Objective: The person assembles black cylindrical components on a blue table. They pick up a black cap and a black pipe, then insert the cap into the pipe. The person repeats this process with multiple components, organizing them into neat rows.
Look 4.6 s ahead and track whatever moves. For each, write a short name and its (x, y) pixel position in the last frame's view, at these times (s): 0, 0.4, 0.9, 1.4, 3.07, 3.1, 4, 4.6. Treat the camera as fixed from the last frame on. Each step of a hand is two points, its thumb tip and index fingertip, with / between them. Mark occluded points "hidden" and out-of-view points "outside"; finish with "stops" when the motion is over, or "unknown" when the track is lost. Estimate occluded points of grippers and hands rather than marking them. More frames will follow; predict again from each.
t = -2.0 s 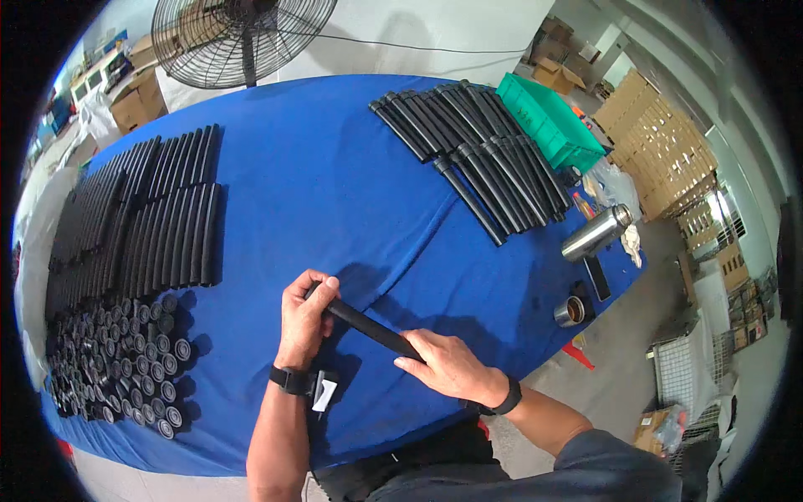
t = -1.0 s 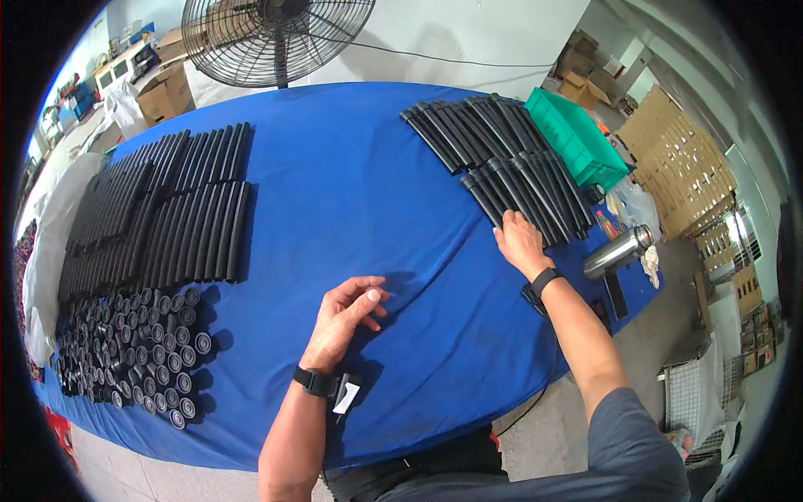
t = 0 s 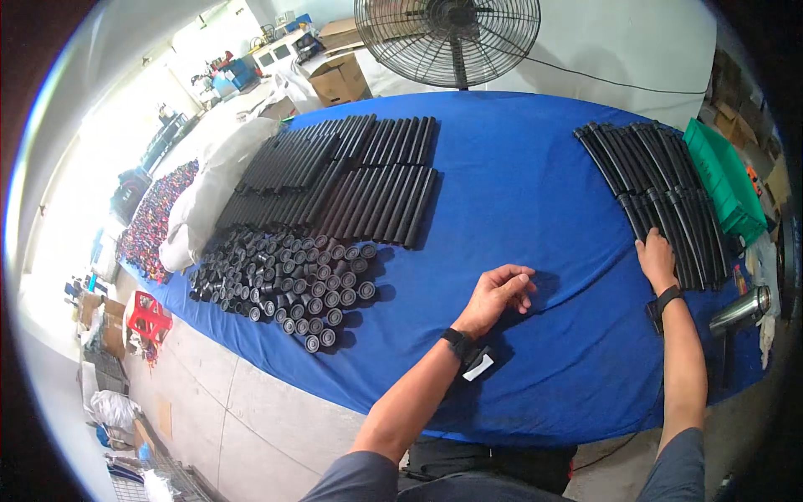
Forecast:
black pipe with cap: (636, 217) (636, 219) (648, 242) stops
bunch of four black pipes: hidden hidden hidden (326, 155) (312, 170) (311, 170) (294, 199) (292, 198)
left hand: (524, 275)/(532, 274) (522, 277)/(529, 274) (527, 279)/(528, 281) (359, 179)/(359, 185) (302, 196)/(295, 183) (303, 196)/(296, 184) (252, 225)/(257, 231) (261, 210)/(263, 209)
right hand: (642, 243)/(655, 234) (638, 247)/(650, 231) (573, 242)/(580, 251) (528, 229)/(522, 237) (520, 235)/(511, 242) stops

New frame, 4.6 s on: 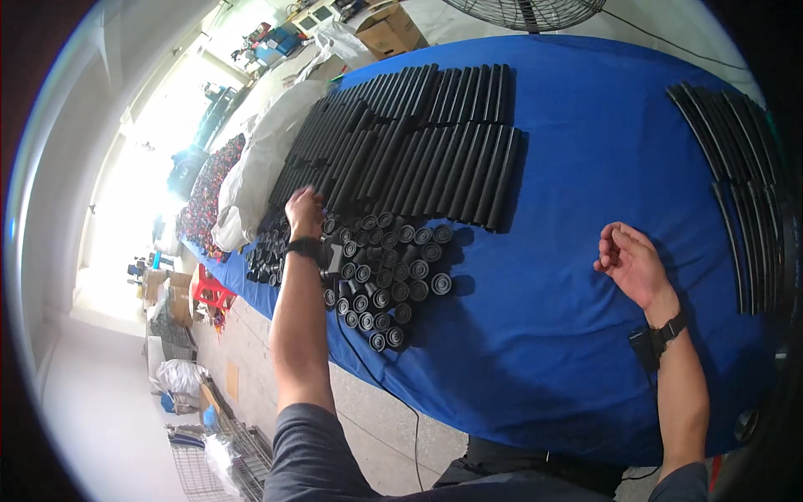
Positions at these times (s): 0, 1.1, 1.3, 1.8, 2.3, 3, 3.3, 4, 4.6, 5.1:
bunch of four black pipes: (348, 171) (348, 171) (348, 171) (348, 171) (348, 171) (344, 168) (344, 168) (346, 168) (335, 159) (500, 229)
left hand: (311, 187)/(314, 184) (273, 202)/(282, 203) (289, 206)/(303, 210) (297, 207)/(310, 212) (296, 208)/(312, 210) (299, 206)/(314, 210) (299, 205)/(315, 208) (312, 196)/(320, 196) (312, 195)/(319, 200) (414, 229)/(443, 226)
right hand: (617, 229)/(607, 233) (616, 228)/(604, 232) (616, 227)/(605, 231) (617, 228)/(606, 231) (617, 226)/(605, 232) (617, 227)/(606, 231) (617, 226)/(606, 230) (617, 227)/(606, 234) (614, 225)/(604, 234) (662, 207)/(635, 211)

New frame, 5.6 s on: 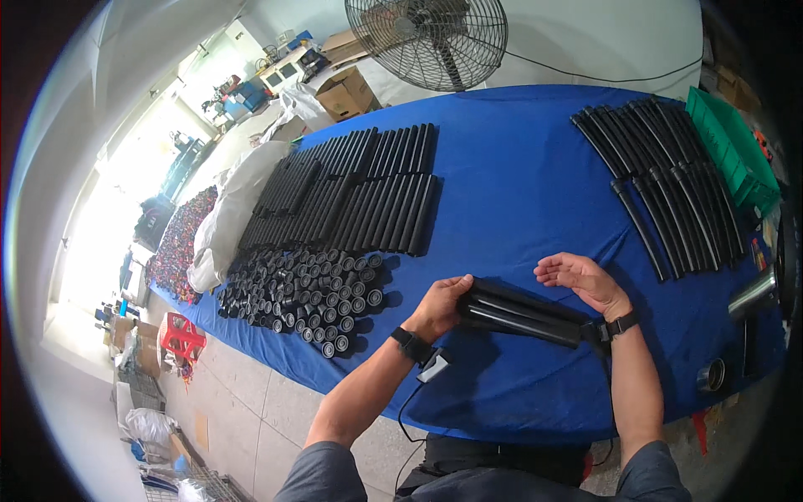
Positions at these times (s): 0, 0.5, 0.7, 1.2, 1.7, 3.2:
left hand: (468, 274)/(480, 285) (457, 280)/(466, 285) (457, 287)/(463, 288) (456, 288)/(462, 283) (456, 287)/(458, 276) (321, 184)/(319, 182)
right hand: (558, 275)/(541, 267) (538, 305)/(524, 285) (542, 301)/(527, 286) (530, 294)/(517, 282) (539, 282)/(527, 272) (542, 295)/(534, 284)

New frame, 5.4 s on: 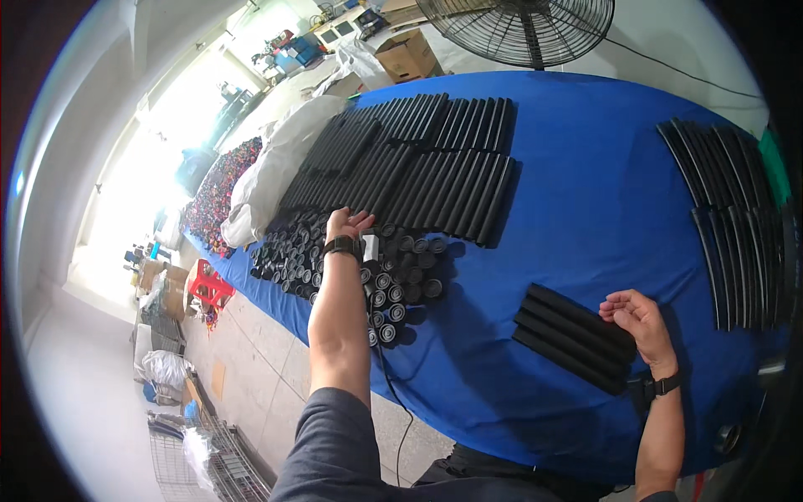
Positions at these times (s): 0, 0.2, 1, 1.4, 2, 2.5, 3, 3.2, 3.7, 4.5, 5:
bunch of three black pipes: (383, 179) (383, 179) (391, 174) (391, 173) (384, 177) (390, 177) (502, 184) (589, 227) (594, 262) (584, 289) (591, 292)
left hand: (343, 212)/(346, 215) (350, 208)/(351, 212) (365, 197)/(364, 197) (361, 196)/(361, 198) (350, 201)/(349, 203) (352, 206)/(350, 207) (428, 194)/(431, 194) (519, 203)/(523, 203) (536, 233)/(533, 234) (531, 253)/(536, 253) (492, 195)/(497, 198)

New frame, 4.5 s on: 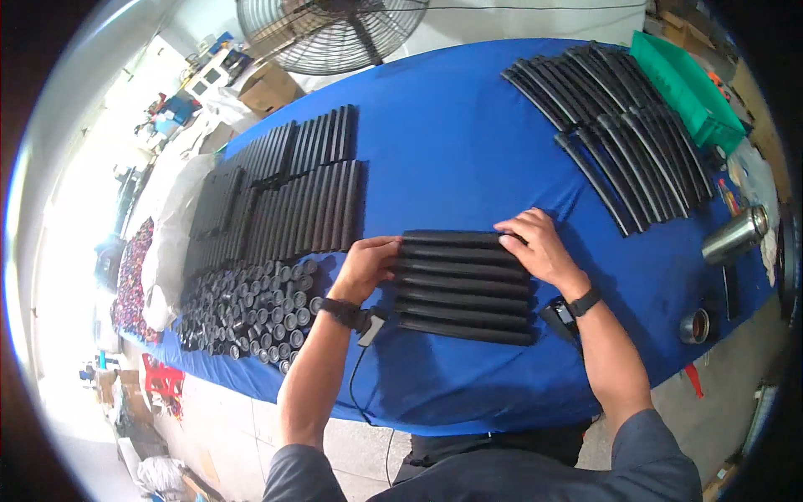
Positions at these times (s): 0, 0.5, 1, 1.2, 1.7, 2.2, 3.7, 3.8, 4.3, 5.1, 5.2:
bunch of three black pipes: (281, 149) (281, 149) (281, 149) (281, 149) (282, 148) (285, 146) (465, 212) (469, 216) (470, 216) (464, 221) (459, 220)
left hand: (395, 241)/(403, 238) (341, 203)/(349, 203) (244, 187)/(264, 188) (246, 182)/(265, 185) (251, 182)/(270, 184) (257, 179)/(268, 182) (388, 179)/(397, 184) (402, 183)/(410, 189) (412, 199)/(417, 205) (482, 350)/(494, 297) (482, 352)/(495, 298)
right hand: (504, 239)/(503, 230) (510, 237)/(513, 236) (513, 241)/(516, 241) (514, 241)/(517, 241) (514, 241)/(518, 241) (514, 239)/(518, 241) (566, 190)/(550, 182) (565, 190)/(549, 182) (517, 220)/(516, 201) (488, 218)/(489, 193) (481, 219)/(482, 197)

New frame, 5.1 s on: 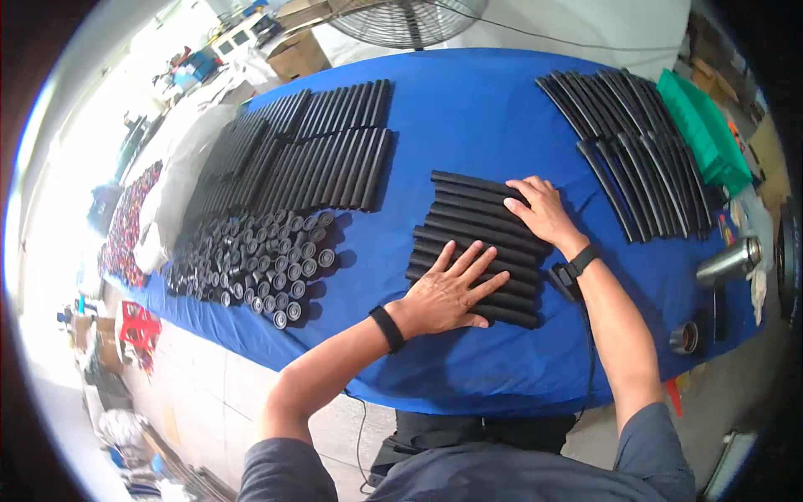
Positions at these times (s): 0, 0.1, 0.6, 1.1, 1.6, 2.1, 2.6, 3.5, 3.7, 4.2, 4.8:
bunch of four black pipes: (476, 285) (478, 286) (453, 262) (451, 257) (443, 253) stops
bunch of three black pipes: (483, 238) (482, 237) (450, 220) (447, 212) stops
bunch of three black pipes: (487, 201) (483, 199) (447, 184) (447, 176) stops
black cap: hidden hidden hidden hidden hidden hidden (292, 240) (327, 224) (373, 310) (426, 314) (477, 344)
single black pipe: (472, 305) (475, 306) (451, 285) (447, 279) (441, 282) (441, 282) (441, 282) (443, 284) (436, 283) (486, 314) (516, 347)
left hand: (487, 327)/(506, 275) (486, 329)/(507, 277) (467, 302)/(479, 250) (458, 296)/(470, 242) (306, 244)/(294, 222) (297, 242)/(304, 229) (296, 247)/(295, 243) (325, 230)/(328, 205) (351, 298)/(371, 289) (448, 314)/(453, 309) (488, 375)/(511, 332)
right hand: (507, 203)/(511, 182) (501, 204)/(504, 185) (465, 178)/(464, 165) (472, 170)/(476, 146) (485, 300)/(485, 257) (489, 304)/(489, 273) (489, 303)/(489, 275) (496, 304)/(493, 283) (487, 309)/(482, 284) (532, 342)/(534, 322) (522, 358)/(532, 335)

